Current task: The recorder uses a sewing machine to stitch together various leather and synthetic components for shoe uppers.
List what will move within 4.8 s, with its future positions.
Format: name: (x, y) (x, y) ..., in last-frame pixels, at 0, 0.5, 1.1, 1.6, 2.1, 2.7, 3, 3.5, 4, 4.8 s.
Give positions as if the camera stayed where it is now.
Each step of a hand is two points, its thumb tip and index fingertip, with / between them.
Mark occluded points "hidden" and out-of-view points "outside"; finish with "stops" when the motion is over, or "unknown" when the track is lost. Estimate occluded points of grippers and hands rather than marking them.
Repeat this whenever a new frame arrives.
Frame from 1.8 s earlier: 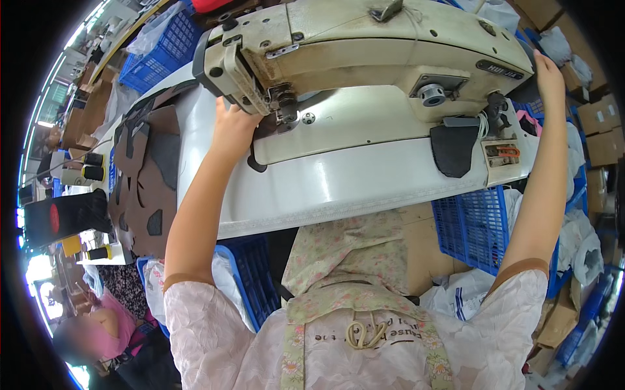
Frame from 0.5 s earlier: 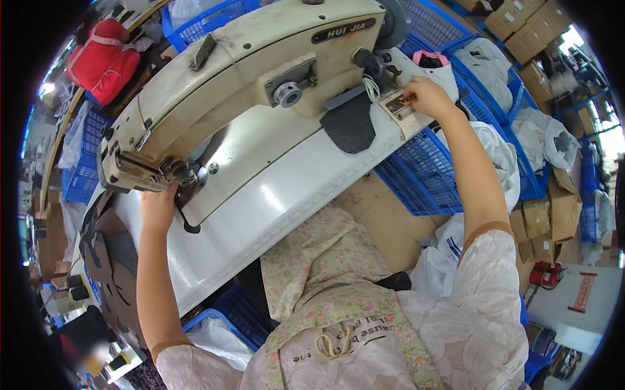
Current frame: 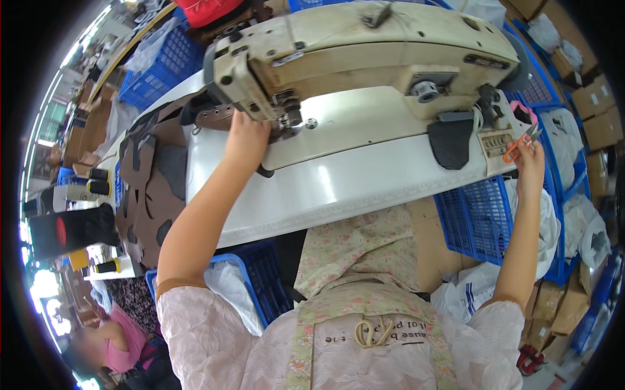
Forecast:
orange-handled thread snips: (520, 144) (239, 144) (296, 176) (262, 148) (257, 138) (268, 156) (279, 202) (260, 236) (277, 292) (240, 235)
brown leather boot upper with black lining: (223, 114) (219, 116) (215, 103) (210, 99) (212, 101) (209, 97) (171, 86) (103, 150) (137, 222) (210, 266)
left hand: (260, 133)/(260, 122) (274, 133)/(273, 113) (252, 121)/(257, 101) (229, 122)/(234, 101) (227, 123)/(234, 101) (225, 125)/(233, 103) (192, 106)/(189, 78) (109, 215)/(85, 205) (135, 309)/(103, 277) (176, 305)/(149, 263)
right hand: (523, 139)/(521, 135) (232, 140)/(270, 90) (277, 178)/(284, 149) (266, 128)/(256, 139) (261, 120)/(251, 130) (269, 140)/(259, 151) (277, 183)/(267, 191) (271, 250)/(257, 228) (259, 275)/(255, 257) (217, 253)/(238, 224)

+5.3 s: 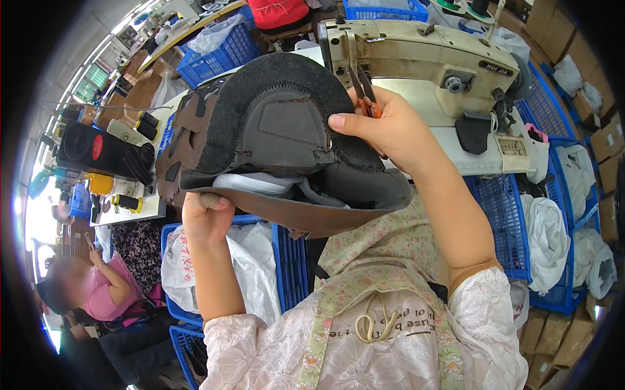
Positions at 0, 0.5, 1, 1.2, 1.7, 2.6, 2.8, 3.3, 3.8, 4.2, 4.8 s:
orange-handled thread snips: (366, 98) (386, 105) (303, 154) (272, 154) (345, 99) (385, 131) (381, 122) (454, 129) (512, 142) stops
brown leather boot upper with black lining: (291, 151) (309, 153) (306, 189) (275, 204) (307, 212) (349, 196) (349, 189) (349, 181) (353, 184) (354, 164) (354, 168)
left hand: (217, 208)/(213, 161) (220, 204)/(231, 147) (301, 218)/(279, 173) (249, 199)/(254, 175) (252, 196)/(273, 178) (336, 155)/(338, 158) (337, 149)/(338, 151) (348, 138)/(335, 143) (351, 139)/(340, 146) (352, 137)/(345, 137) (358, 138)/(341, 139)
right hand: (329, 123)/(337, 117) (345, 133)/(344, 109) (269, 163)/(289, 149) (245, 175)/(267, 152) (302, 142)/(337, 105) (371, 150)/(388, 134) (370, 138)/(386, 124) (485, 134)/(487, 126) (513, 145)/(510, 130) (379, 125)/(367, 113) (391, 162)/(371, 152)

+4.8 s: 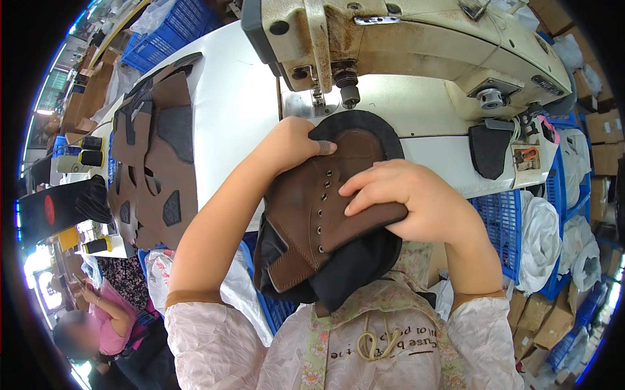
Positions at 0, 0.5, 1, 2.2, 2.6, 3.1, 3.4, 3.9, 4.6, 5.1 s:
brown leather boot upper with black lining: (332, 210) (332, 213) (335, 217) (337, 226) (337, 225) (330, 220) (331, 219) (331, 208) (342, 203) (336, 204)
left hand: (336, 150)/(313, 146) (308, 176)/(317, 169) (307, 176)/(319, 166) (322, 186)/(327, 175) (319, 188)/(327, 174) (322, 180)/(317, 170) (322, 175)/(315, 169) (315, 167)/(309, 160) (315, 156)/(315, 150) (327, 163)/(315, 158)
right hand: (385, 221)/(357, 209) (384, 242)/(359, 227) (382, 264)/(355, 239) (356, 156)/(363, 137) (354, 157)/(363, 135) (348, 146)/(357, 124) (361, 143)/(370, 117) (377, 198)/(386, 172) (394, 136)/(396, 125) (349, 213)/(352, 191)

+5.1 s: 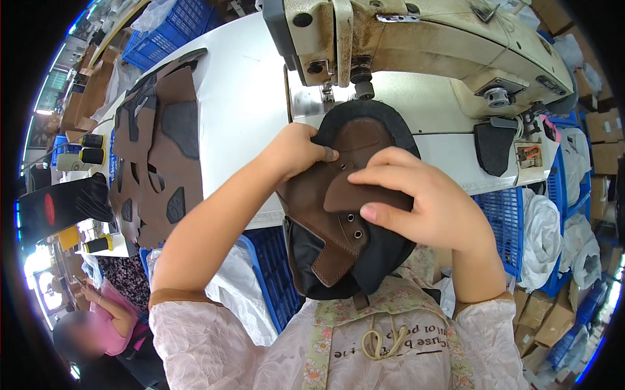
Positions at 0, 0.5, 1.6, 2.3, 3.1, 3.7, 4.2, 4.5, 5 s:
brown leather boot upper with black lining: (347, 200) (347, 185) (329, 163) (325, 154) (335, 146) (352, 144) stops
left hand: (335, 159)/(323, 154) (324, 130)/(306, 134) (322, 104)/(310, 104) (275, 139)/(296, 109) (313, 178)/(314, 144) (329, 184)/(327, 150) (305, 102)/(292, 88) (308, 106)/(299, 94) (309, 105)/(303, 94)
right hand: (364, 207)/(365, 186) (363, 159)/(353, 140) (360, 196)/(364, 170) (361, 177)/(362, 161) (389, 148)/(364, 128) (403, 205)/(378, 140) (388, 197)/(367, 154) (390, 199)/(368, 154) (391, 190)/(369, 148)

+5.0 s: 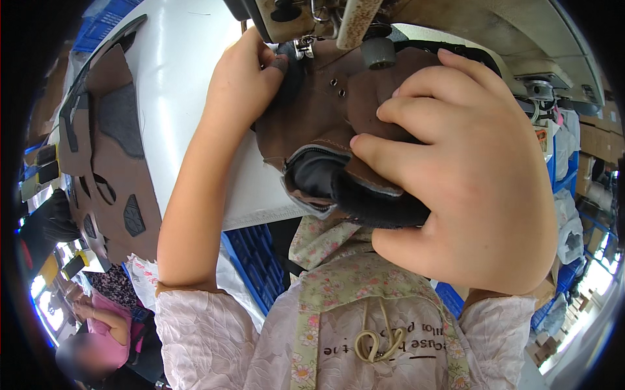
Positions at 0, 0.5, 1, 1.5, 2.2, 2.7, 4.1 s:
left hand: (278, 65)/(269, 51) (278, 68)/(269, 57) (280, 68)/(268, 56) (279, 67)/(269, 50) (280, 65)/(267, 53) (280, 73)/(270, 58) (280, 32)/(282, 12)
right hand: (406, 209)/(378, 148) (398, 215)/(372, 151) (387, 211)/(364, 150) (404, 218)/(368, 156) (388, 219)/(365, 155) (377, 211)/(369, 161) (383, 215)/(371, 161)

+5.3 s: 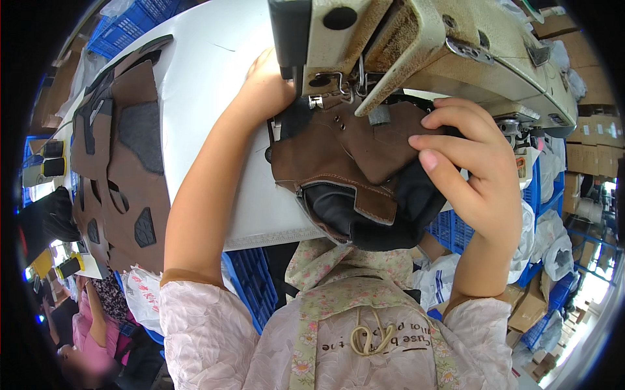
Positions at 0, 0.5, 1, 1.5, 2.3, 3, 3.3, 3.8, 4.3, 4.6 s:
brown leather boot upper with black lining: (352, 164) (349, 167) (345, 169) (348, 166) (353, 166) (362, 160) (364, 160) (366, 155) stops
left hand: (303, 74)/(305, 56) (301, 75)/(304, 64) (304, 73)/(306, 62) (285, 110)/(280, 95) (307, 141)/(304, 123) (312, 141)/(307, 124) (316, 140)/(310, 123) (314, 138)/(310, 118) stops
right hand: (426, 158)/(429, 140) (390, 160)/(386, 130) (351, 159)/(366, 135) (346, 154)/(348, 138) (342, 154)/(343, 141) (348, 146)/(350, 129) (351, 147)/(359, 142) (348, 142)/(356, 135) (346, 143)/(356, 139) (349, 139)/(359, 135)

